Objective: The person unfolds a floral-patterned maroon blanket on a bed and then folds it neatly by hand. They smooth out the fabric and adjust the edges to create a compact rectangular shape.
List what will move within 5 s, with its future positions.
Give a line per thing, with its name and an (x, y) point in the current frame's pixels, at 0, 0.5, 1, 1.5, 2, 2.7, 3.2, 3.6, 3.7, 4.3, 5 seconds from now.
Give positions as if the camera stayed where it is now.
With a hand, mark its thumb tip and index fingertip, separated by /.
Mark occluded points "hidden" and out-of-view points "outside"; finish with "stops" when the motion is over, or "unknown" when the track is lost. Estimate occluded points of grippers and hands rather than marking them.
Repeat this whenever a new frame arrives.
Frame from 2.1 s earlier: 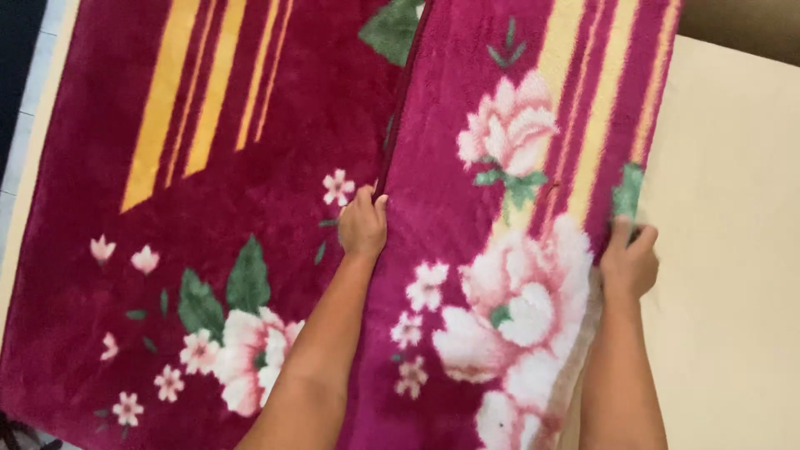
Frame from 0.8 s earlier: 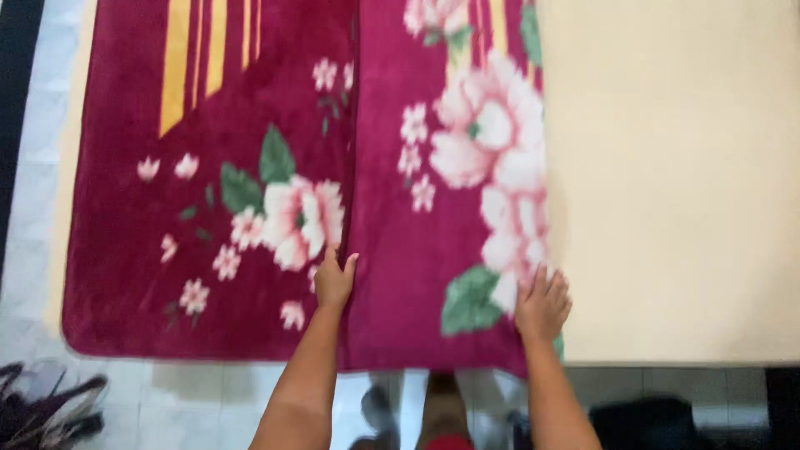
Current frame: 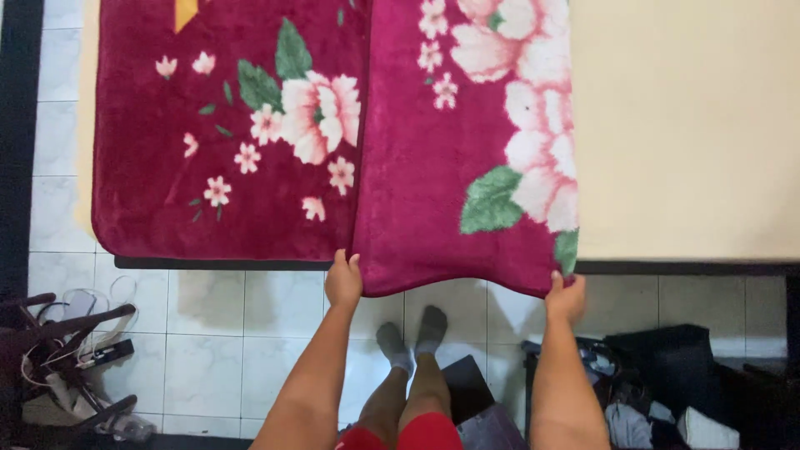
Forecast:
maroon floral blanket: (338, 119) (333, 78) outside stops
left hand: (355, 257)/(347, 254) (377, 285)/(361, 244) (222, 294)/(173, 278) outside outside outside outside outside outside outside outside
right hand: (555, 274)/(571, 275) (495, 255)/(524, 238) (325, 256)/(313, 216) (87, 254)/(73, 212) outside outside outside outside outside outside outside

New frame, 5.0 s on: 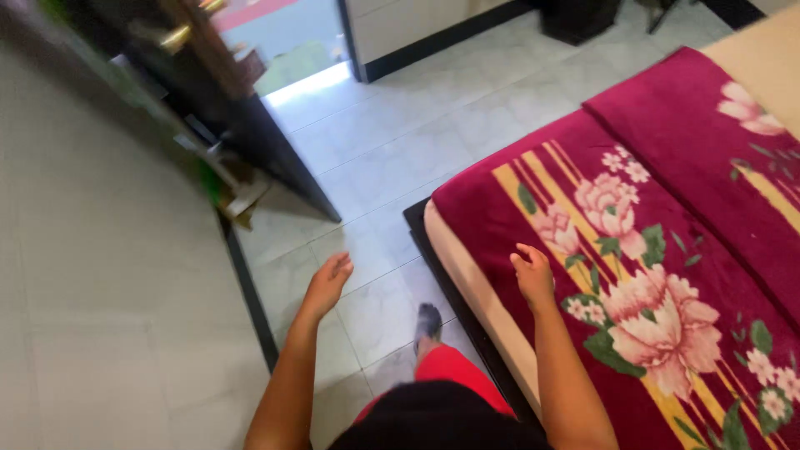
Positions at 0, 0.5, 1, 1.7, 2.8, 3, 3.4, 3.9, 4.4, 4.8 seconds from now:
maroon floral blanket: (662, 275) (662, 275) (662, 275) (662, 275) (609, 319) (607, 304) (608, 290) (606, 296) (592, 284) (629, 267)
left hand: (351, 266)/(346, 253) (402, 135)/(404, 131) (445, 18)/(446, 22) (530, 12)/(533, 19) (630, 97)/(668, 96) (637, 96)/(665, 92) (656, 86)/(669, 88) (657, 85)/(652, 86) (616, 98)/(629, 98) (539, 148)/(543, 153)
right hand: (513, 256)/(518, 248) (508, 135)/(518, 129) (521, 143)/(532, 151) (551, 48)/(562, 52) (587, 126)/(621, 127) (601, 109)/(621, 99) (608, 105)/(626, 103) (600, 111)/(603, 112) (595, 100)/(607, 103) (497, 160)/(510, 164)

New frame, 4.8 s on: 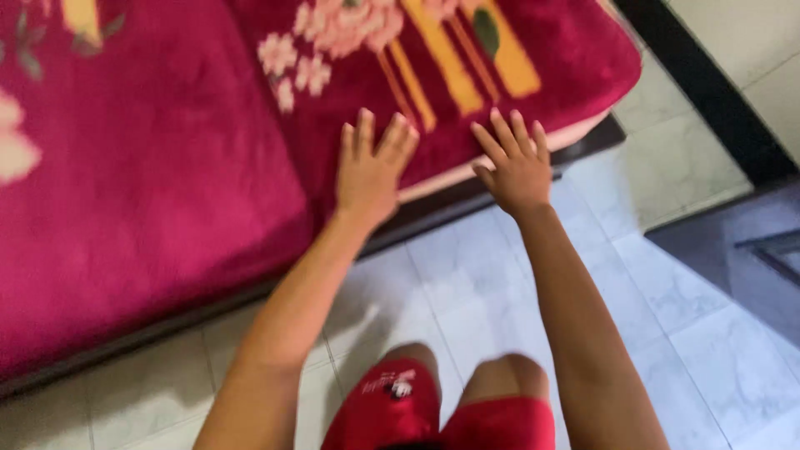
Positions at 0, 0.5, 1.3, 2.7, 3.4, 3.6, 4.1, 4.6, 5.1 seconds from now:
maroon floral blanket: (262, 119) (256, 73) (250, 104) (335, 114) (337, 99) (325, 96) (321, 91) (302, 117) (304, 92)
left hand: (395, 184)/(412, 132) (474, 172)/(493, 150) (504, 162)/(503, 169) (292, 104)/(257, 77) (26, 238)/outside (37, 265)/outside (101, 253)/(47, 266) (41, 269)/(22, 291) (26, 285)/(32, 307)
right hand: (479, 168)/(475, 126) (508, 174)/(510, 152) (598, 75)/(583, 102) (503, 46)/(524, 33) (272, 189)/(266, 145) (286, 184)/(279, 142) (292, 184)/(286, 151) (183, 263)/(125, 252) (191, 272)/(140, 250)

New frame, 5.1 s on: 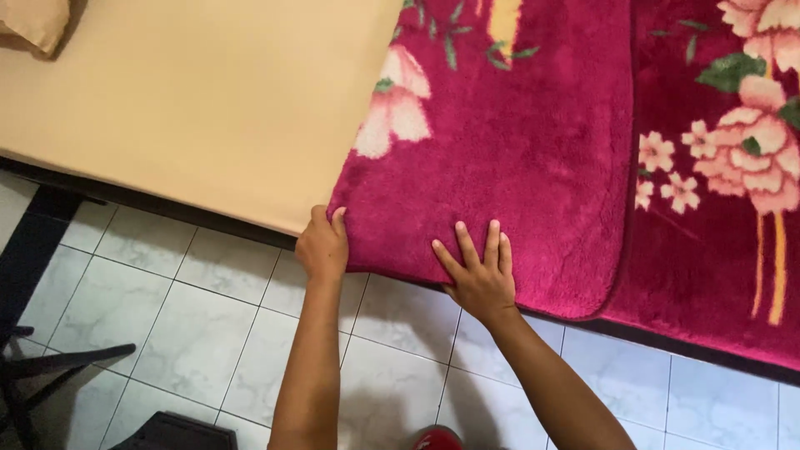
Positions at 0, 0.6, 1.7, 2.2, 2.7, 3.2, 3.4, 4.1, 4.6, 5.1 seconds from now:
maroon floral blanket: (588, 150) (653, 195) (641, 196) (685, 173) (686, 164) (771, 81) (787, 102) outside (355, 90) (355, 90)
left hand: (341, 209)/(327, 220) (447, 225)/(407, 187) (699, 347)/(768, 312) outside outside outside outside outside outside outside
right hand: (442, 270)/(434, 241) (554, 298)/(574, 253) (738, 339)/(784, 309) outside outside outside outside outside outside outside

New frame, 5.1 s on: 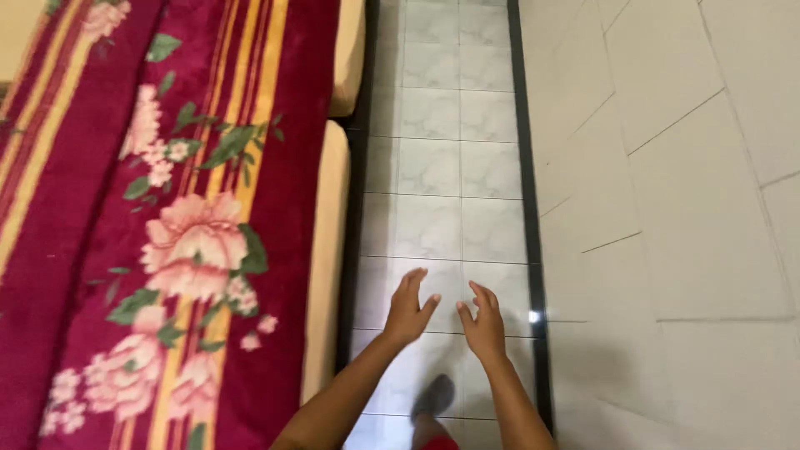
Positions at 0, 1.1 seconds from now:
left hand: (438, 298)/(427, 272) outside
right hand: (459, 305)/(469, 285) outside

